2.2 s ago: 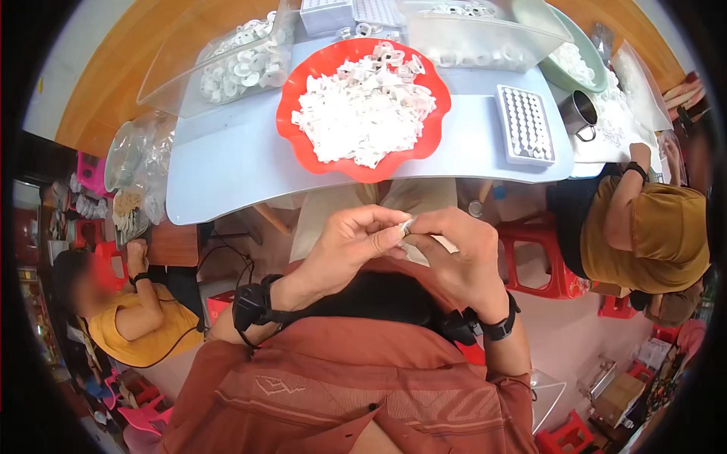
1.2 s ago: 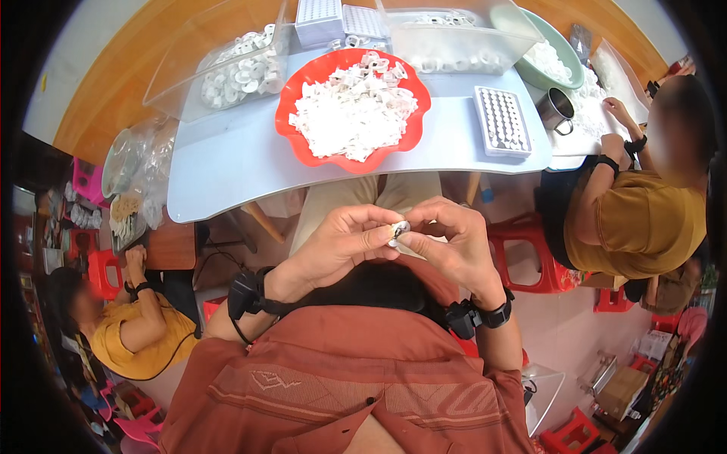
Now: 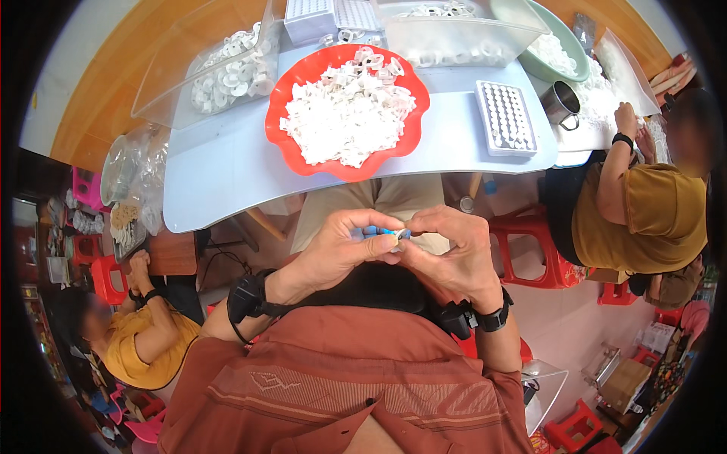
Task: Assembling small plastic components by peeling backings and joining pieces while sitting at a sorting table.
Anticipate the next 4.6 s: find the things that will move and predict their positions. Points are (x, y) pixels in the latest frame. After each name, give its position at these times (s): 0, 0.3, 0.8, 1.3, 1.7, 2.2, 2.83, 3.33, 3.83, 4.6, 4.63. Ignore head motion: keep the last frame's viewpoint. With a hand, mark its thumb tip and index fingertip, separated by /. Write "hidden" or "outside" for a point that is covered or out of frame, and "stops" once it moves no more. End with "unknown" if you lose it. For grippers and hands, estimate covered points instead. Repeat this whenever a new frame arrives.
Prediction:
white round plastic housing: (402, 236) (404, 244) (405, 244) (370, 226) (357, 222) (345, 217) (330, 214) (314, 205) (298, 197) (301, 185) (304, 184)
left hand: (390, 239)/(401, 230) (395, 248)/(406, 236) (397, 250)/(407, 241) (356, 224)/(374, 211) (343, 224)/(359, 211) (331, 222)/(348, 206) (316, 219)/(331, 203) (300, 211)/(315, 195) (288, 205)/(300, 188) (286, 191)/(302, 174) (289, 191)/(304, 174)
right hand: (408, 246)/(412, 230) (408, 251)/(416, 236) (404, 251)/(414, 237) (396, 182)/(402, 164) (370, 133)/(377, 123) (369, 134)/(370, 133) (383, 138)/(394, 143) (379, 126)/(374, 120) (382, 124)/(383, 119) (376, 134)/(378, 128) (375, 132)/(377, 125)

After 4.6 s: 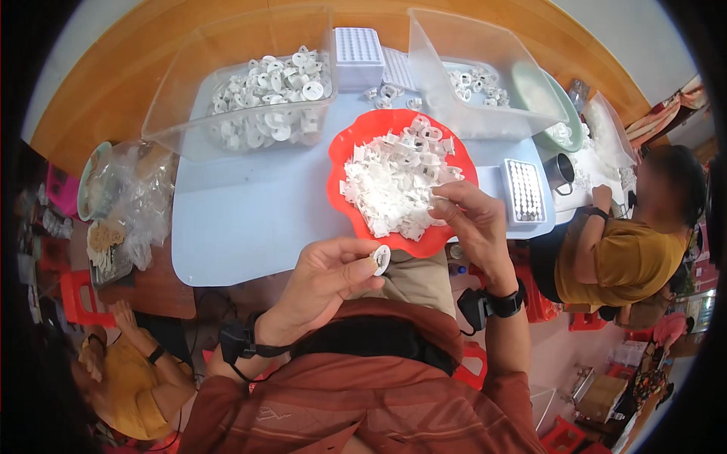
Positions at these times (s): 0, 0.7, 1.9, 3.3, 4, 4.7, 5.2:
white round plastic housing: (381, 259) (411, 253) (427, 277) (402, 201) hidden hidden hidden
small white plastic cover: (435, 204) (433, 246) (430, 275) hidden hidden hidden hidden
left hand: (366, 265)/(378, 248) (394, 257)/(406, 236) (413, 274)/(424, 255) (398, 215)/(399, 193) (282, 91)/(277, 72) (354, 166)/(362, 148) (351, 163)/(357, 150)
right hand: (436, 208)/(436, 201) (441, 249)/(437, 238) (447, 274)/(440, 267) (469, 276)/(468, 267) (469, 272)/(469, 262) (464, 261)/(463, 253) (460, 266)/(459, 257)

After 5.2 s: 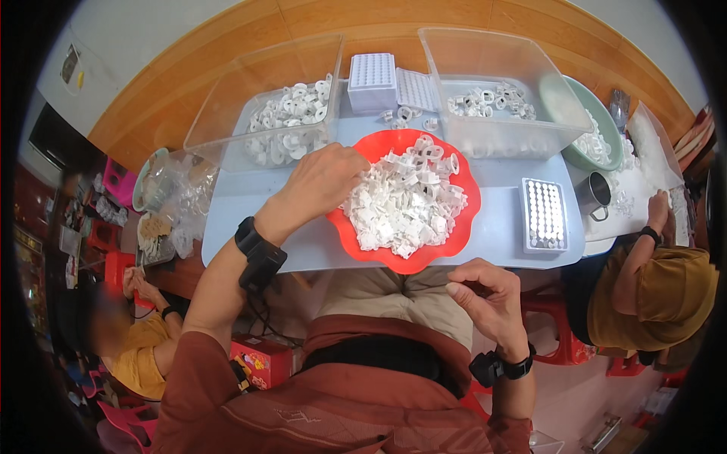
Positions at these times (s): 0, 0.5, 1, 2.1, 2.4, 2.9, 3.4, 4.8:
white round plastic housing: hidden (357, 175) (367, 176) (394, 229) (396, 237) (399, 235) (400, 240) (393, 260)
left hand: (357, 181)/(362, 169) (357, 182)/(359, 169) (355, 184)/(360, 175) (378, 219)/(388, 222) (379, 225)/(390, 230) (378, 227)/(395, 218) (375, 234)/(394, 227) (373, 256)/(382, 244)
right hand: (449, 290)/(451, 280) (455, 292)/(456, 281) (458, 287)/(458, 277) (407, 237)/(406, 226) (410, 239)/(404, 229) (406, 250)/(405, 221) (398, 260)/(402, 223) (543, 254)/(546, 242)

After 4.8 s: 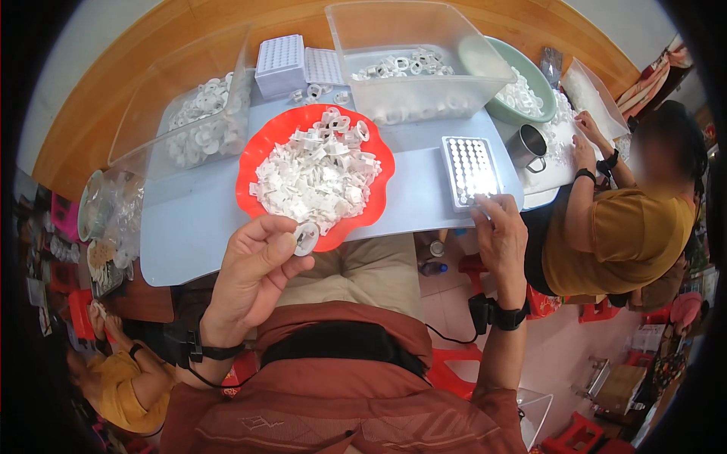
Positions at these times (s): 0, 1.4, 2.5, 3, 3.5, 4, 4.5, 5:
white round plastic housing: (304, 238) (318, 245) (318, 242) (321, 243) (320, 246) (332, 257) (342, 272) (353, 278)
silver button battery: hidden (389, 235) (321, 249) (324, 248) hidden hidden hidden hidden
left hand: (283, 237)/(292, 223) (299, 244)/(306, 230) (303, 250)/(308, 234) (308, 253)/(311, 236) (310, 256)/(313, 241) (322, 268)/(327, 253) (327, 273)/(334, 260) (340, 281)/(347, 266)
right hand: (478, 211)/(479, 199) (397, 246)/(397, 231) (333, 256)/(332, 251) (333, 258)/(337, 252) (334, 259)/(338, 258) (340, 265)/(348, 260) (382, 255)/(384, 248) (473, 201)/(478, 195)

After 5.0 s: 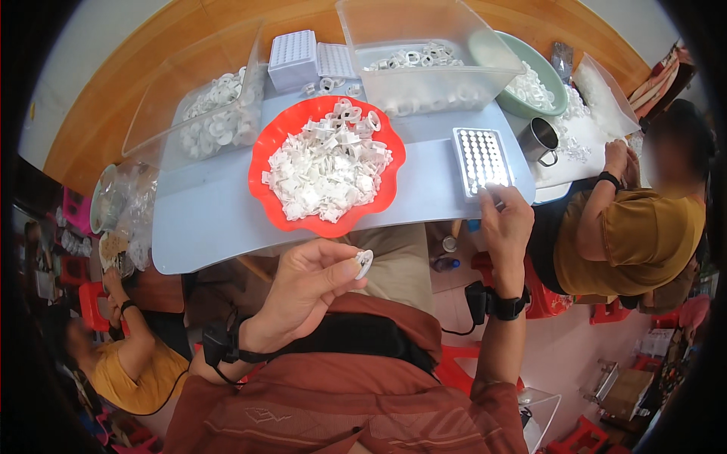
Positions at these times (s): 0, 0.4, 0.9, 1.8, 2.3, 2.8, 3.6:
white round plastic housing: (362, 264) (368, 266) (367, 266) (367, 258) (365, 254) (369, 250) (371, 251)
silver button battery: hidden hidden hidden (415, 233) (369, 254) stops
left hand: (349, 267)/(356, 252) (356, 269)/(363, 254) (354, 268)/(361, 254) (353, 257)/(363, 246) (348, 255)/(359, 244) (352, 250)/(362, 240) (354, 250)/(366, 242)
right hand: (485, 192)/(490, 186) (485, 191)/(487, 191) (483, 196)/(485, 191) (421, 239)/(423, 227) (379, 264)/(385, 254) (380, 262)/(386, 255) (384, 260)/(397, 254)

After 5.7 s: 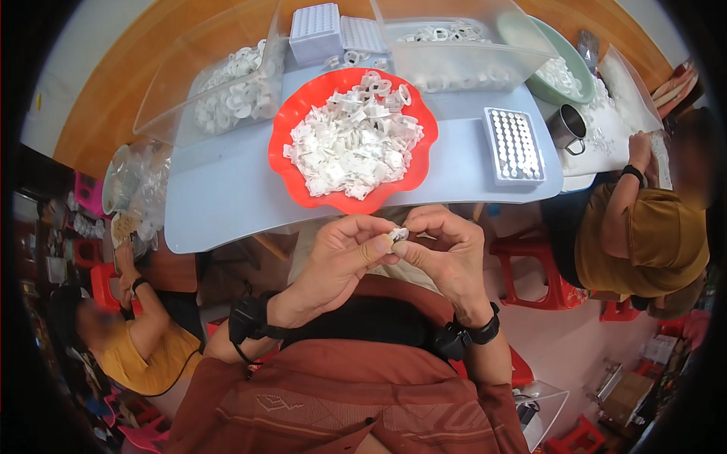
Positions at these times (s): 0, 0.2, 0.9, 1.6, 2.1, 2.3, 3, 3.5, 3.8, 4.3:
white round plastic housing: (399, 236) (397, 235) (393, 236) (396, 237) (396, 240) (397, 239) (370, 242) (344, 239) (339, 238) (331, 237)
left hand: (381, 238)/(392, 227) (381, 242)/(392, 228) (375, 240)/(387, 227) (389, 252)/(394, 233) (392, 252)/(396, 236) (392, 253)/(395, 237) (359, 254)/(365, 237) (332, 250)/(340, 230) unknown
right hand: (399, 247)/(403, 228) (396, 244)/(402, 226) (395, 247)/(400, 228) (402, 250)/(407, 236) (406, 249)/(413, 237) (405, 250)/(410, 240) (408, 221)/(407, 204) (360, 179)/(356, 163) (354, 177)/(348, 160) (355, 179)/(351, 166)

